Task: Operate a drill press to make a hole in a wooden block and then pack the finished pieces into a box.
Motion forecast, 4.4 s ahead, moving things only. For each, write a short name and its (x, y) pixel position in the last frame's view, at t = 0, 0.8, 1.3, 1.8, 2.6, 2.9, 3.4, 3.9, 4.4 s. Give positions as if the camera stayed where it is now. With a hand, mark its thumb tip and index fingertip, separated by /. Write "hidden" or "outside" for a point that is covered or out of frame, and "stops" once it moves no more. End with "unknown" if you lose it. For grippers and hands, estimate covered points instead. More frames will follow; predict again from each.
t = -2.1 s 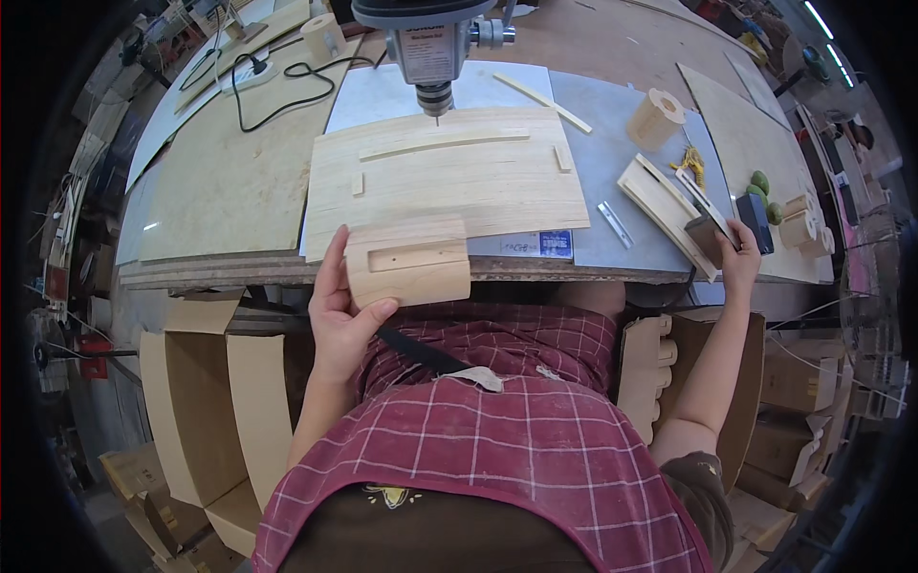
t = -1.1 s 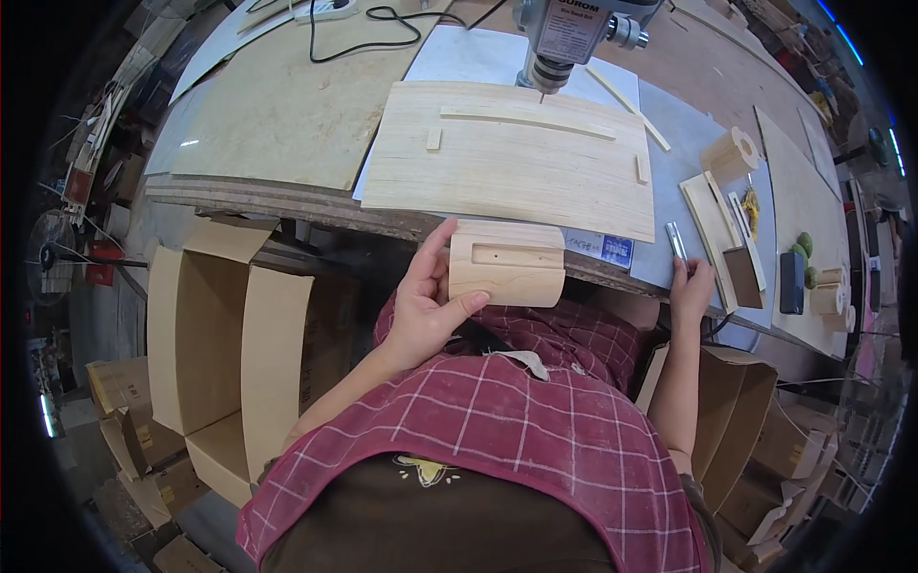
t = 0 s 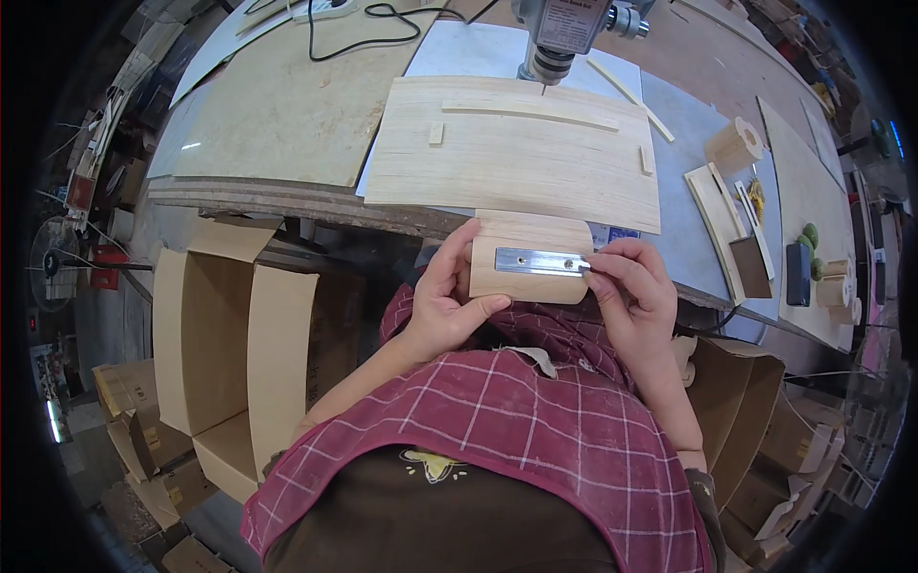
slotted cylindrical wooden block: (531, 258) (529, 257) (528, 249) (526, 248) (528, 245) (529, 245) (532, 248) (456, 210) (474, 214)
small metal plate with two holes: (539, 262) (539, 264) (539, 258) (533, 254) (541, 255) (544, 253) (547, 258) (710, 265) (684, 241)
left hand: (506, 303)/(473, 219) (504, 304)/(472, 220) (509, 302)/(477, 224) (509, 300)/(464, 218) (511, 297)/(467, 222) (511, 296)/(469, 221) (512, 300)/(475, 224) (437, 241)/(389, 186) (450, 235)/(406, 174)
right hand: (592, 277)/(594, 261) (587, 277)/(598, 260) (588, 274)/(595, 262) (584, 274)/(593, 261) (586, 264)/(598, 269) (588, 264)/(596, 261) (589, 267)/(598, 260) (709, 276)/(711, 280) (770, 277)/(787, 277)

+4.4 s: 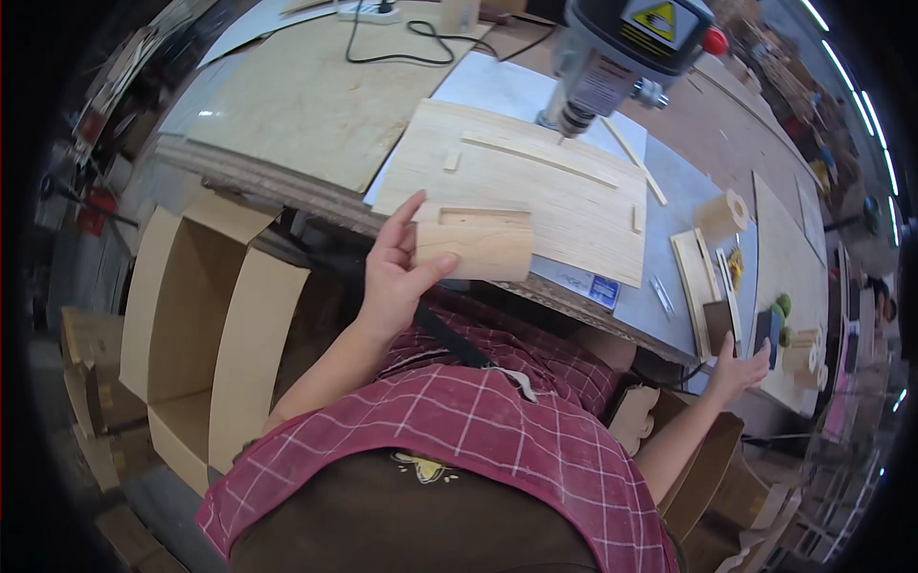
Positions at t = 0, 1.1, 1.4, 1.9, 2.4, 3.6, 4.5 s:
slotted cylindrical wooden block: (475, 242) (471, 272) (496, 290) (510, 268) (545, 205) (528, 159) (527, 164)
wooden drilling jig: (707, 294) (599, 314) (585, 318) (582, 290) (609, 237) (592, 188) (590, 188)
left hand: (450, 258)/(418, 193) (448, 305)/(427, 217) (471, 323)/(458, 236) (493, 302)/(459, 205) (539, 232)/(506, 162) (526, 190)/(487, 132) (525, 184)/(485, 137)
right hand: (737, 336)/(753, 337) (657, 336)/(670, 316) (633, 335)/(647, 315) (605, 301)/(626, 276) (622, 244)/(641, 231) (598, 194)/(620, 177) (749, 47)/(738, 43)

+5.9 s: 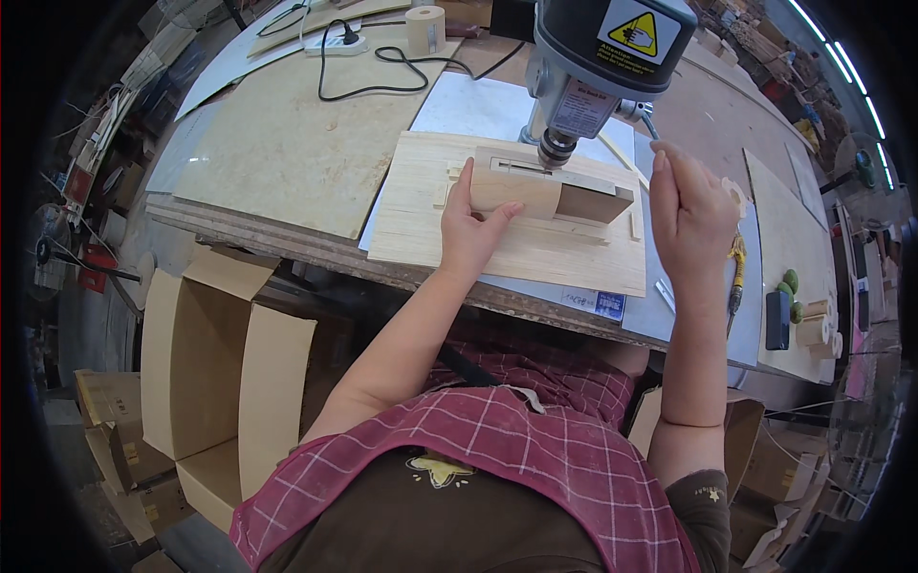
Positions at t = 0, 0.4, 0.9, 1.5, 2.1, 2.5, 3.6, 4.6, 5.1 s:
slotted cylindrical wooden block: (516, 182) (514, 182) (515, 182) (515, 182) (515, 186) (502, 258) (479, 290) (476, 335) (514, 275)
wooden drilling jig: (582, 196) (578, 197) (579, 197) (580, 197) (575, 199) (571, 273) (581, 304) (559, 349) (586, 297)
drill press feed lever with red knob: (654, 133) (643, 150) (634, 151) (675, 80) (694, 41) stops
right hand: (660, 159)/(657, 154) (629, 182)/(630, 177) (609, 185)/(612, 178) (686, 30)/(689, 37) (596, 199)/(600, 177) (591, 274)/(597, 258) (629, 318)/(637, 295) (592, 358)/(600, 337) (598, 298)/(610, 284)

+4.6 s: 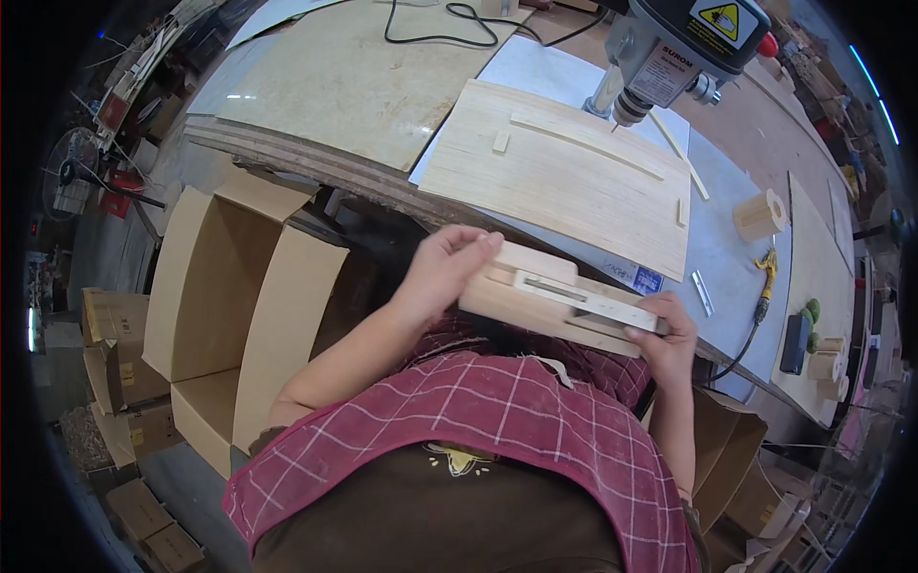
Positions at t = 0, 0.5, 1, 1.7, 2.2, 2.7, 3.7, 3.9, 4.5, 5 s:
slotted cylindrical wooden block: (518, 284) (567, 230) (594, 163) (581, 145) (580, 145) (580, 147) (575, 148) (574, 147) (575, 147) (589, 149)
wooden drilling jig: (595, 315) (630, 268) (647, 197) (640, 176) (639, 174) (641, 173) (639, 176) (636, 176) (635, 175) (648, 179)
drill press feed lever with red knob: (766, 46) (766, 46) (766, 46) (766, 46) (766, 46) (752, 71) (717, 123) (709, 132) (703, 131) (745, 80)
left hand: (493, 236)/(493, 242) (549, 248)/(521, 176) (585, 187)/(551, 124) (569, 169)/(540, 114) (567, 171)/(538, 117) (568, 170)/(538, 117) (563, 172)/(534, 118) (562, 169)/(534, 116) (563, 171)/(535, 117) (575, 170)/(548, 123)
right hand: (626, 331)/(638, 311) (641, 272)/(656, 260) (657, 199)/(671, 185) (646, 177)/(666, 157) (729, 122)/(751, 102) (761, 34)/(754, 43) (708, 154)/(706, 161) (689, 163)/(688, 164) (680, 165)/(681, 163) (763, 40)/(759, 63)

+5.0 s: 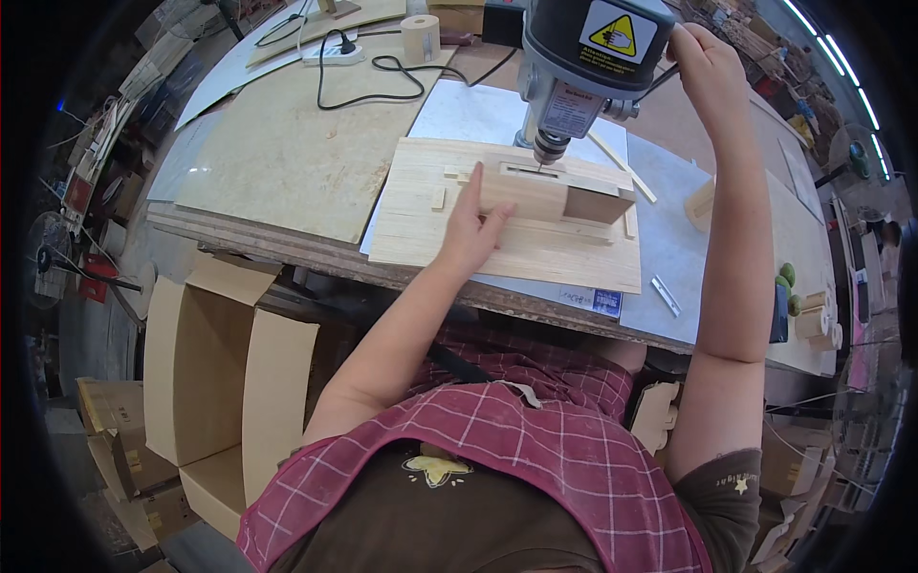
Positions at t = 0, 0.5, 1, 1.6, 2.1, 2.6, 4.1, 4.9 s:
slotted cylindrical wooden block: (524, 185) (541, 189) (540, 189) (542, 191) (541, 190) (544, 189) (418, 274) (372, 353)
wooden drilling jig: (587, 201) (602, 202) (601, 203) (589, 202) (593, 204) (604, 204) (552, 320) (554, 303)
drill press feed lever with red knob: (661, 80) (655, 95) (642, 128) (626, 152) (631, 148) (669, 44) (675, 35) hidden
left hand: (513, 209)/(480, 168) (528, 209)/(494, 166) (530, 209)/(495, 167) (530, 210)/(495, 167) (529, 209)/(495, 167) (530, 207)/(496, 166) (363, 256)/(395, 251) (323, 293)/(362, 286)
right hand: (675, 30)/(675, 54) (673, 54)/(678, 75) (652, 144)/(652, 162) (607, 187)/(609, 183) (620, 179)/(622, 179) (658, 20)/(656, 20) (617, 331)/(625, 310) (628, 320)/(634, 303)

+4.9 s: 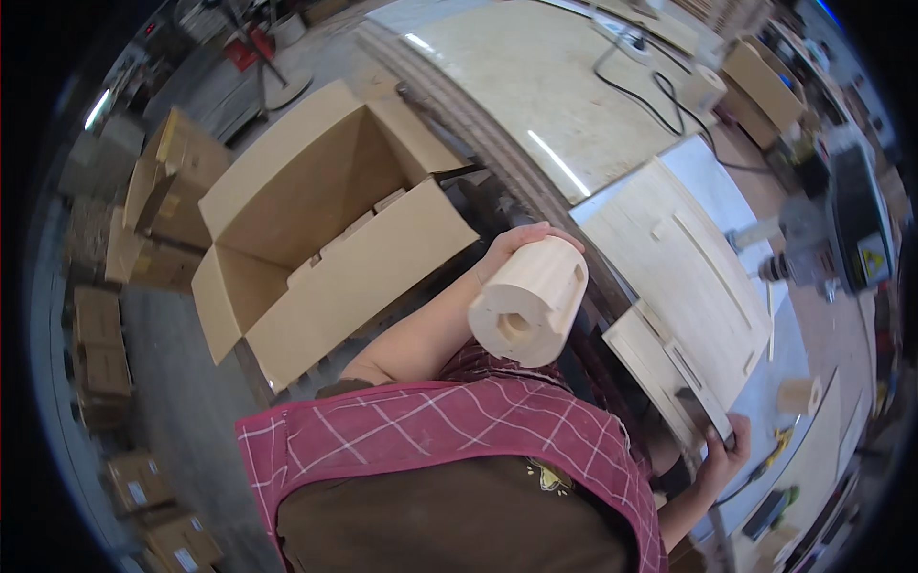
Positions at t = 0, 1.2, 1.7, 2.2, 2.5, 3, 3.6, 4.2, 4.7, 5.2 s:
slotted cylindrical wooden block: (528, 301) (317, 270) (323, 290) (297, 257) stops
wooden drilling jig: (671, 378) hidden hidden hidden hidden hidden (735, 412) (742, 404) (740, 403) (747, 418)
slotted cylindrical wooden block: hidden hidden (293, 250) (293, 250) (293, 250) (303, 263) (316, 274) (318, 281) (322, 282) (325, 288)
left hand: (545, 222)/(581, 247) (311, 266)/(300, 258) (316, 292)/(305, 283) (294, 267)/(280, 256) (296, 270)/(276, 265) (309, 282)/(291, 290) (317, 284)/(310, 303) (316, 304)/(309, 307) (313, 291)/(303, 269) (329, 291)/(327, 273)
right hand: (708, 433)/(721, 424) (760, 417)/(758, 415) (757, 433)/(759, 432) (760, 424)/(761, 428) (756, 426)/(762, 429) (746, 424)/(754, 422) (741, 425)/(750, 425) (739, 426)/(747, 423) (739, 425)/(747, 421) (743, 438)/(750, 433)

